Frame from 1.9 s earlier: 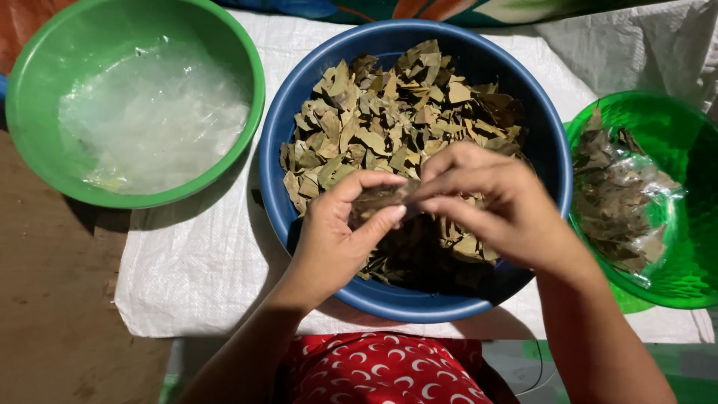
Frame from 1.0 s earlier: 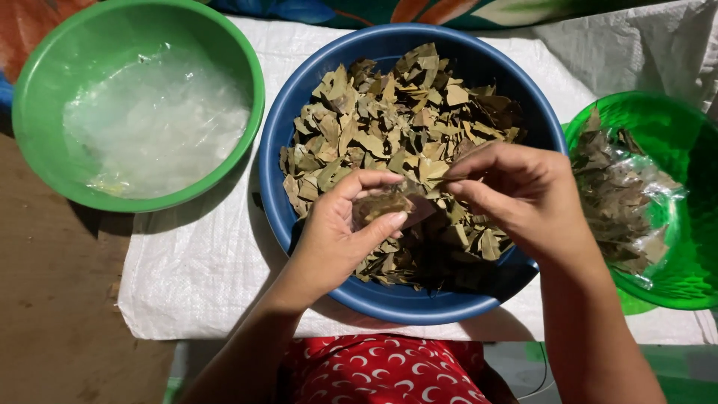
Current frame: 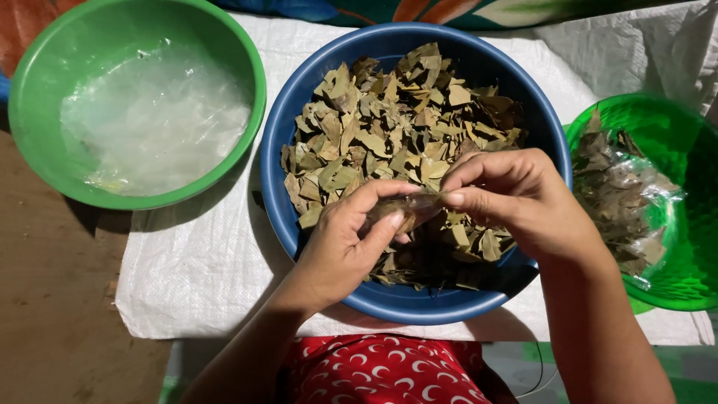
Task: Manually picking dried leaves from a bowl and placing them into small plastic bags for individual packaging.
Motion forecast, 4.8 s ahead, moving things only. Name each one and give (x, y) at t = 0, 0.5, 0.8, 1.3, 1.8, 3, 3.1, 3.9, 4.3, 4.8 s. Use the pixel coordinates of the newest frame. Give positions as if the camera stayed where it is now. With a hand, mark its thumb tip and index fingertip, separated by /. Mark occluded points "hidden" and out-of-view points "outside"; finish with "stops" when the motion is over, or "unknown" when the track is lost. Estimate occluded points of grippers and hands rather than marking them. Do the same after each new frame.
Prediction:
small clear plastic bag of leaves: (402, 210) (402, 213) (396, 219) (393, 218) (403, 213) (677, 264) (660, 263) hidden hidden hidden
olive dried leaf piece: (429, 200) (440, 199) (423, 214) hidden hidden hidden hidden hidden hidden hidden
left hand: (400, 218)/(416, 192) (402, 220)/(417, 192) (408, 225)/(418, 202) (418, 239)/(388, 136) (410, 227)/(410, 162) (415, 225)/(418, 198) (415, 226)/(419, 197) (412, 222)/(415, 199) (409, 222)/(417, 201) (395, 214)/(407, 197)
right hand: (448, 200)/(443, 194) (453, 192)/(448, 194) (431, 208)/(428, 206) (414, 223)/(422, 217) (415, 219)/(435, 218) outside (697, 274)/(699, 261) (595, 220)/(593, 205) (555, 211)/(550, 179) (414, 215)/(421, 208)

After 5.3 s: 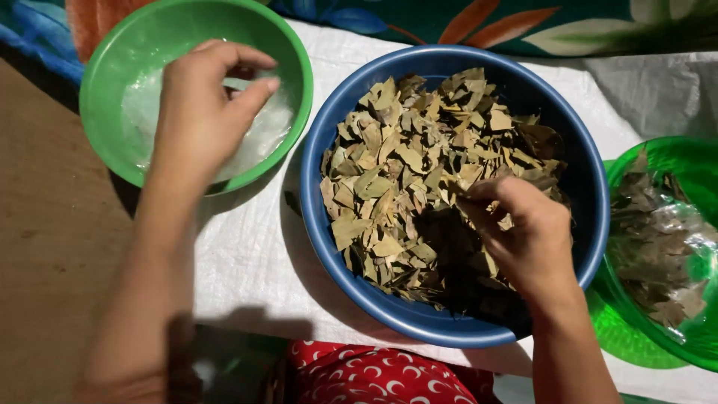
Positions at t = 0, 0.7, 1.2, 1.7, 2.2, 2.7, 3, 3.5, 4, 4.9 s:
small clear plastic bag: hidden hidden (245, 42) (272, 79) (442, 233) (444, 233) (449, 235) (440, 247) (454, 224) (455, 226)
brown dried leaf piece: (458, 191) (450, 200) (455, 202) (461, 195) (492, 197) (502, 210) hidden hidden hidden hidden
left hand: (272, 82)/(277, 65) (275, 107)/(264, 99) (232, 50)/(230, 21) (280, 77)/(267, 71) (450, 239)/(445, 201) (449, 251)/(441, 221) (446, 255)/(442, 222) (442, 255)/(442, 234) (439, 221)/(445, 212) (442, 230)/(436, 245)
right hand: (463, 208)/(469, 203) (458, 213)/(465, 209) (464, 208)/(468, 206) (467, 206)/(473, 204) (488, 209)/(514, 155) (502, 212)/(517, 206) (463, 229)/(471, 225) (463, 252)/(452, 244) (482, 227)/(491, 204) (482, 222)/(493, 222)

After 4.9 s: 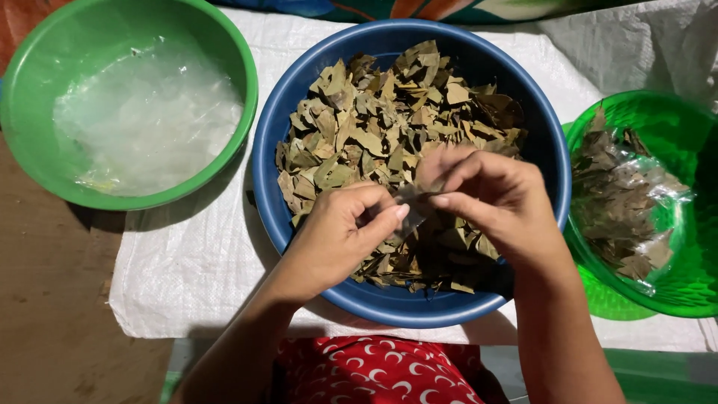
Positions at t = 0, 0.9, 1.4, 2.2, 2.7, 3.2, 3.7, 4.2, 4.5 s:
small clear plastic bag: (411, 209) (413, 202) (411, 197) (397, 216) (380, 196) (393, 194) (388, 209) (384, 207) (396, 201)
brown dried leaf piece: hidden (453, 158) (446, 169) (409, 204) hidden hidden hidden hidden hidden
pale green dried leaf piece: hidden hidden hidden hidden hidden (433, 165) (415, 200) (410, 201) (416, 197)
left hand: (400, 213)/(396, 230) (402, 214)/(410, 214) (398, 213)/(410, 205) (413, 229)/(419, 210) (387, 198)/(386, 204) (390, 205)/(394, 200) (398, 215)/(409, 202) (396, 210)/(406, 204) (386, 195)/(403, 197)
right hand: (435, 201)/(445, 200) (463, 166)/(477, 147) (463, 164)/(465, 159) (423, 214)/(419, 201) (430, 192)/(442, 194) (452, 174)/(447, 154) (437, 200)/(429, 188) (422, 222)/(419, 190) (429, 195)/(435, 181)

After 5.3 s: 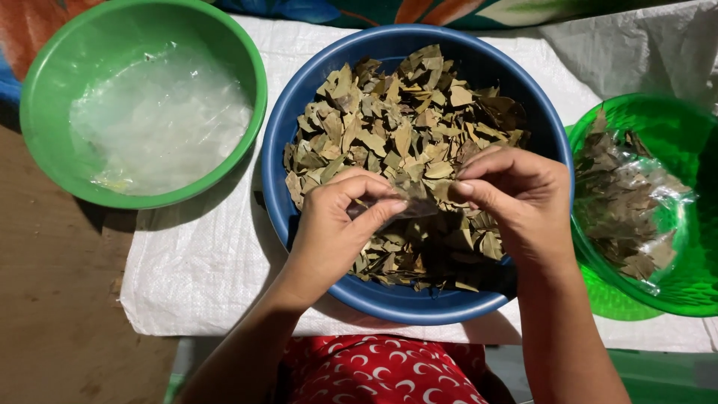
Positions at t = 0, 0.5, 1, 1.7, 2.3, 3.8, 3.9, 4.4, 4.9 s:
small clear plastic bag: (406, 205) (414, 211) (414, 214) (398, 200) (401, 199) (402, 211) (402, 213) (402, 218) (402, 220)
pale green dried leaf piece: (447, 192) (421, 202) hidden hidden hidden hidden hidden hidden hidden
small dried leaf piece: hidden hidden hidden hidden (455, 174) (418, 204) (417, 203) (418, 207) hidden
left hand: (401, 201)/(399, 203) (409, 207)/(412, 204) (411, 209)/(418, 209) (382, 187)/(392, 194) (390, 197)/(395, 186) (410, 211)/(409, 184) (407, 211)/(407, 187) (408, 210)/(403, 201) (402, 204)/(390, 204)
right hand: (451, 190)/(464, 177) (426, 204)/(430, 197) (420, 211)/(424, 167) (427, 226)/(424, 202) (437, 185)/(441, 156) (415, 216)/(424, 207) (415, 217)/(419, 206) (426, 211)/(433, 203) (419, 219)/(428, 210)

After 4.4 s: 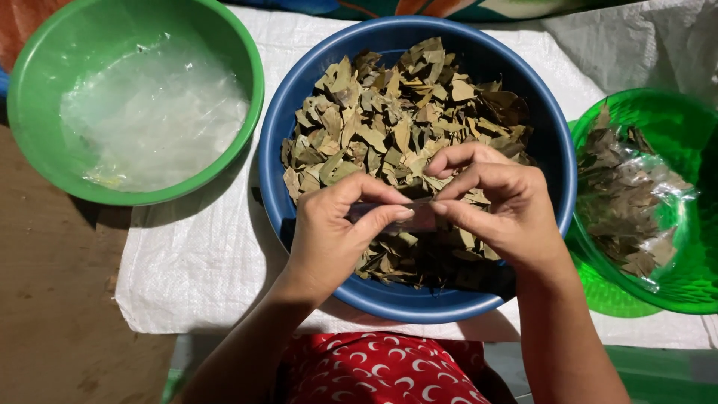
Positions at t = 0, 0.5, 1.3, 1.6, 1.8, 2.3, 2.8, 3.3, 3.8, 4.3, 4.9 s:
small clear plastic bag: (404, 215) (404, 218) (410, 196) (399, 191) (386, 183) (400, 196) (403, 204) (400, 201) (380, 190) (385, 191) (369, 190)
tan dried leaf piece: hidden hidden hidden hidden hidden (492, 160) (430, 182) (409, 187) (419, 145) (399, 179) (415, 148)
left hand: (410, 208)/(406, 199) (405, 202)/(392, 202) (399, 207)/(402, 197) (385, 192)/(395, 192) (376, 184)/(391, 191) (384, 188)/(397, 197) (391, 196)/(402, 192) (386, 193)/(399, 184) (371, 182)/(365, 176) (371, 185)/(366, 177) (352, 175)/(370, 180)
right hand: (428, 209)/(436, 201) (422, 217)/(431, 208) (463, 247)/(455, 229) (459, 241)/(455, 242) (485, 238)/(489, 250) (496, 179)/(500, 166) (436, 175)/(457, 171) (418, 193)/(416, 188) (430, 137)/(442, 134) (410, 181)/(425, 182) (436, 146)/(446, 146)

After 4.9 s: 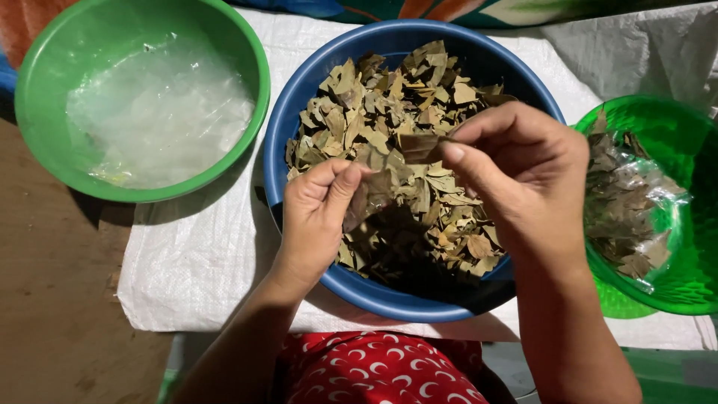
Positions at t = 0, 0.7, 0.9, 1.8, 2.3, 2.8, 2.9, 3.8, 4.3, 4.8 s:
small clear plastic bag: (374, 189) (382, 198) (389, 201) (398, 210) (401, 202) (398, 187) (398, 187) (402, 197) (405, 196) (396, 196)
tan dried leaf piece: (421, 147) (408, 175) (429, 163) hidden hidden hidden hidden hidden hidden hidden
pinkish brown dried leaf piece: hidden hidden hidden hidden hidden hidden hidden (410, 166) (452, 138) (433, 153)
left hand: (358, 173)/(375, 179) (369, 180)/(389, 173) (373, 185)/(389, 179) (399, 202)/(391, 176) (403, 204)/(398, 183) (383, 189)/(379, 161) (383, 187)/(377, 159) (391, 196)/(382, 159) (386, 195)/(378, 179) (378, 189)/(378, 179)
right hand: (441, 146)/(451, 146) (428, 165)/(435, 169) (446, 156)/(456, 160) (400, 208)/(409, 199) (422, 186)/(414, 179) (438, 222)/(432, 214) (452, 196)/(444, 195) (425, 154)/(428, 151) (466, 120)/(474, 121) (442, 160)/(433, 124)

